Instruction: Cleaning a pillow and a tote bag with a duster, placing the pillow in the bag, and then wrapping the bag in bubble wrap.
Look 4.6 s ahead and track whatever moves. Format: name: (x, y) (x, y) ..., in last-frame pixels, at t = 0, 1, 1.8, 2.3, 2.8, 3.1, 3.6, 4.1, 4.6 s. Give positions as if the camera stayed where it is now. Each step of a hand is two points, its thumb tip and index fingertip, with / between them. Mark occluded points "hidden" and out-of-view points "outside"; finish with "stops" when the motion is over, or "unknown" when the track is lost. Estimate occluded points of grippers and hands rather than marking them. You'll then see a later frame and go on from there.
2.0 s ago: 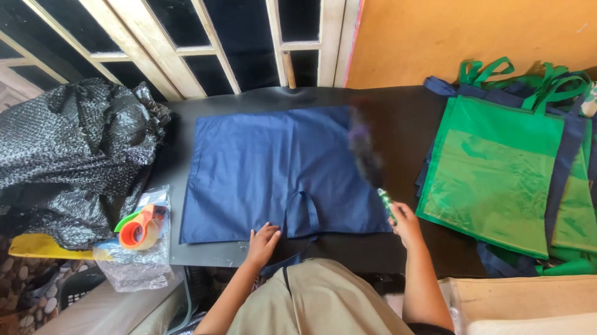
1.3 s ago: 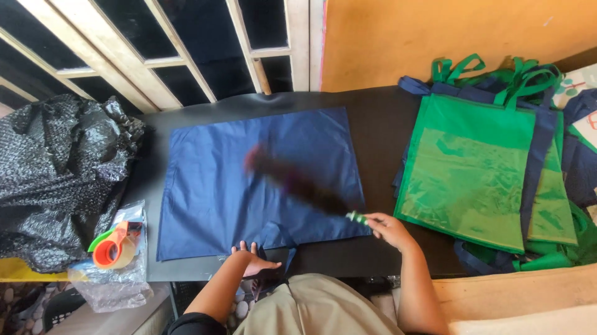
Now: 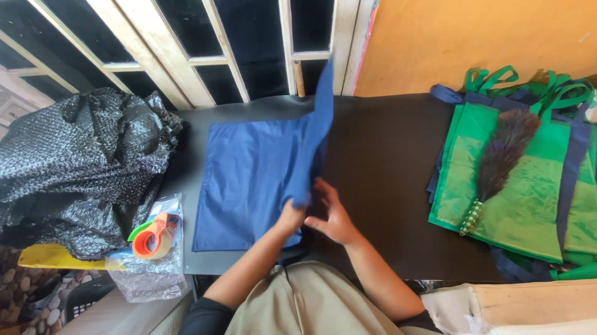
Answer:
navy blue tote bag with clear panel: (275, 177) (282, 154) (283, 167) stops
white pillow in clear plastic: outside outside outside outside outside (470, 252) (317, 187) (303, 163) (290, 158)
left hand: (309, 203)/(310, 192) (234, 207)/(248, 213) (276, 189)/(257, 175) outside (465, 303)/(466, 294) (344, 241)/(353, 245) (216, 229)/(234, 239) (213, 201)/(208, 209) (215, 218)/(215, 221)
right hand: (303, 219)/(318, 188) (326, 208)/(325, 197) (475, 318)/(488, 308) outside outside outside/(525, 296) (405, 205)/(428, 198) (377, 192)/(396, 184) (369, 202)/(384, 193)

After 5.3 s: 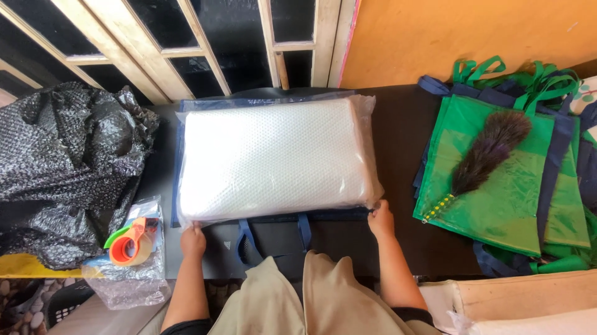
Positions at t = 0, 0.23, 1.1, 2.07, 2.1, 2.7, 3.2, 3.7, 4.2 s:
feather duster with green handle: (482, 163) (482, 163) (393, 128) (241, 155) (246, 148) (275, 144) (316, 162) (315, 152) (298, 184)
white pillow in clear plastic: (277, 158) (276, 167) (277, 173) stops
left hand: (196, 221)/(200, 230) (190, 222)/(194, 227) (198, 205)/(177, 194) (224, 206)/(205, 191) stops
right hand: (370, 214)/(377, 205) (368, 227)/(382, 213) (369, 182)/(390, 175) (295, 188)/(293, 179) (293, 187)/(292, 178) (303, 191)/(309, 180) (342, 201)/(347, 194) (362, 192)/(363, 186) (355, 200)/(356, 190)

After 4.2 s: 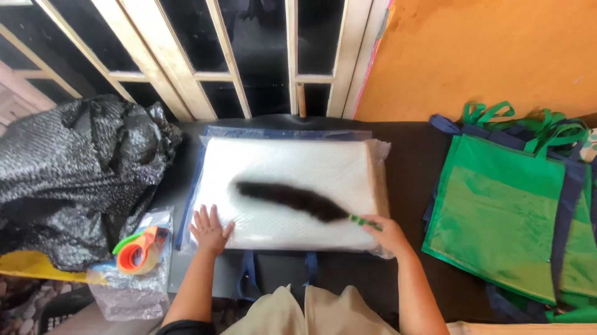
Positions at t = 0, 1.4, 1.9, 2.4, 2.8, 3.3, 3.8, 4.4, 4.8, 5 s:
feather duster with green handle: (308, 202) (341, 185) (429, 185) (456, 196) (456, 196) (456, 196) (456, 196) (334, 144) (261, 149) (249, 151)
right hand: (361, 226)/(362, 215) (402, 237)/(398, 229) (441, 237)/(444, 232) (369, 231)/(379, 221) (450, 226)/(437, 198) (377, 230)/(375, 232) (412, 228)/(433, 223) (355, 212)/(358, 189) (306, 193)/(304, 179) (296, 199)/(293, 183)

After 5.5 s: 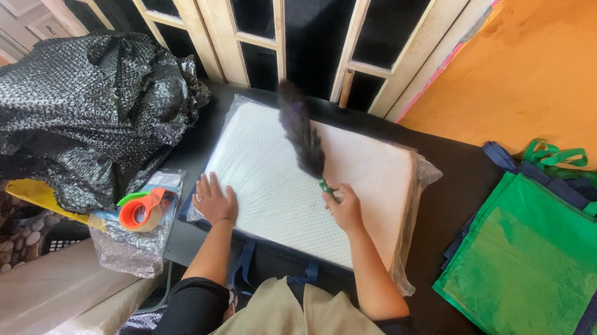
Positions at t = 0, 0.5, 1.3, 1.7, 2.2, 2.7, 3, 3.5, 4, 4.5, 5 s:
feather duster with green handle: (308, 144) (331, 143) (310, 228) (341, 173) (384, 177) (432, 218) (365, 237) (358, 238) (531, 263) (562, 283) (562, 283)
white pillow in clear plastic: (310, 184) (310, 184) (310, 184) (310, 184) (310, 184) (310, 184) (310, 184) (310, 184) (310, 184) (307, 193) (320, 212)
left hand: (229, 187)/(212, 172) (229, 187)/(213, 173) (229, 187)/(213, 173) (229, 187)/(212, 173) (229, 187)/(212, 173) (229, 187)/(212, 174) (228, 187)/(212, 174) (228, 188)/(211, 175) (206, 196)/(193, 194) (181, 204)/(180, 197) (186, 187)/(178, 162)
right hand: (323, 195)/(326, 186) (344, 197)/(346, 187) (372, 249)/(369, 239) (378, 235)/(381, 222) (399, 236)/(402, 225) (429, 265)/(435, 255) (416, 284)/(415, 272) (409, 281)/(409, 268) (477, 287)/(486, 287) (406, 258)/(402, 249) (444, 272)/(454, 241)

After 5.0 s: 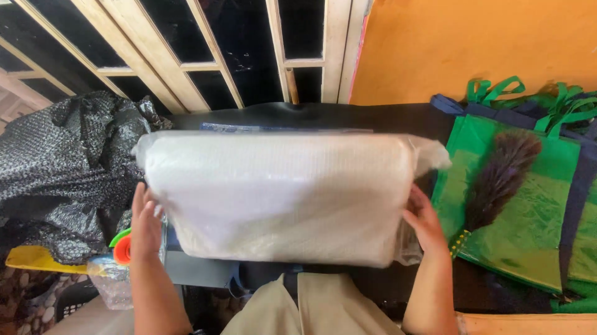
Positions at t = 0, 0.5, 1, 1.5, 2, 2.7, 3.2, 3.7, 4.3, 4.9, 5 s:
navy blue tote bag with clear panel: (280, 194) (280, 194) (301, 187) (310, 206) (310, 206) (296, 181) (301, 177) (290, 169) (276, 160) (286, 167) (290, 165)
white pillow in clear plastic: (282, 195) (292, 176) (310, 163) (318, 160) (320, 164) (419, 314) (427, 304) (400, 306) (337, 276) (330, 253) (332, 244)
left hand: (154, 205)/(143, 186) (222, 239)/(206, 231) (244, 241)/(239, 236) (244, 224)/(233, 222) (255, 247)/(242, 225) (261, 258)/(265, 238) (301, 250)/(307, 246) (296, 188)/(298, 195) (275, 157)/(303, 162) (253, 226)/(263, 214) (246, 229)/(250, 218)
right hand: (406, 216)/(413, 189) (355, 227)/(382, 226) (396, 193)/(404, 187) (375, 188)/(371, 201) (341, 191)/(338, 207) outside (363, 277)/(381, 284) (343, 295)/(340, 308) (289, 282)/(288, 293) (319, 223)/(319, 230) (318, 219)/(319, 225)

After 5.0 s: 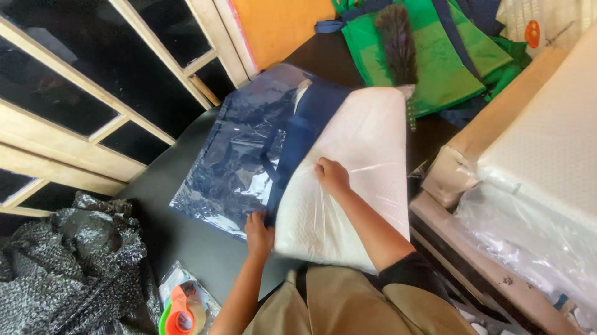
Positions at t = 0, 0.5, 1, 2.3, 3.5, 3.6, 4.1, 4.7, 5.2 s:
navy blue tote bag with clear panel: (259, 154) (259, 145) (255, 128) (256, 135) (225, 178) (233, 187) (236, 200) (239, 188) (255, 185)
white pillow in clear plastic: (340, 177) (335, 158) (330, 144) (315, 149) (250, 181) (252, 193) (245, 198) (245, 193) (247, 172)
left hand: (268, 227)/(264, 215) (263, 215)/(261, 213) (248, 194)/(249, 192) (257, 220)/(251, 214) (226, 289)/(224, 275) (205, 301)/(203, 293) (332, 229)/(332, 220) (334, 193)/(338, 184) (315, 140)/(320, 136)
right hand: (317, 166)/(320, 171) (291, 241)/(277, 233) (289, 189)/(279, 189) (336, 224)/(338, 214) (255, 270)/(251, 263) (276, 258)/(267, 254) (331, 161)/(331, 162) (338, 157)/(333, 155) (365, 150)/(363, 149)

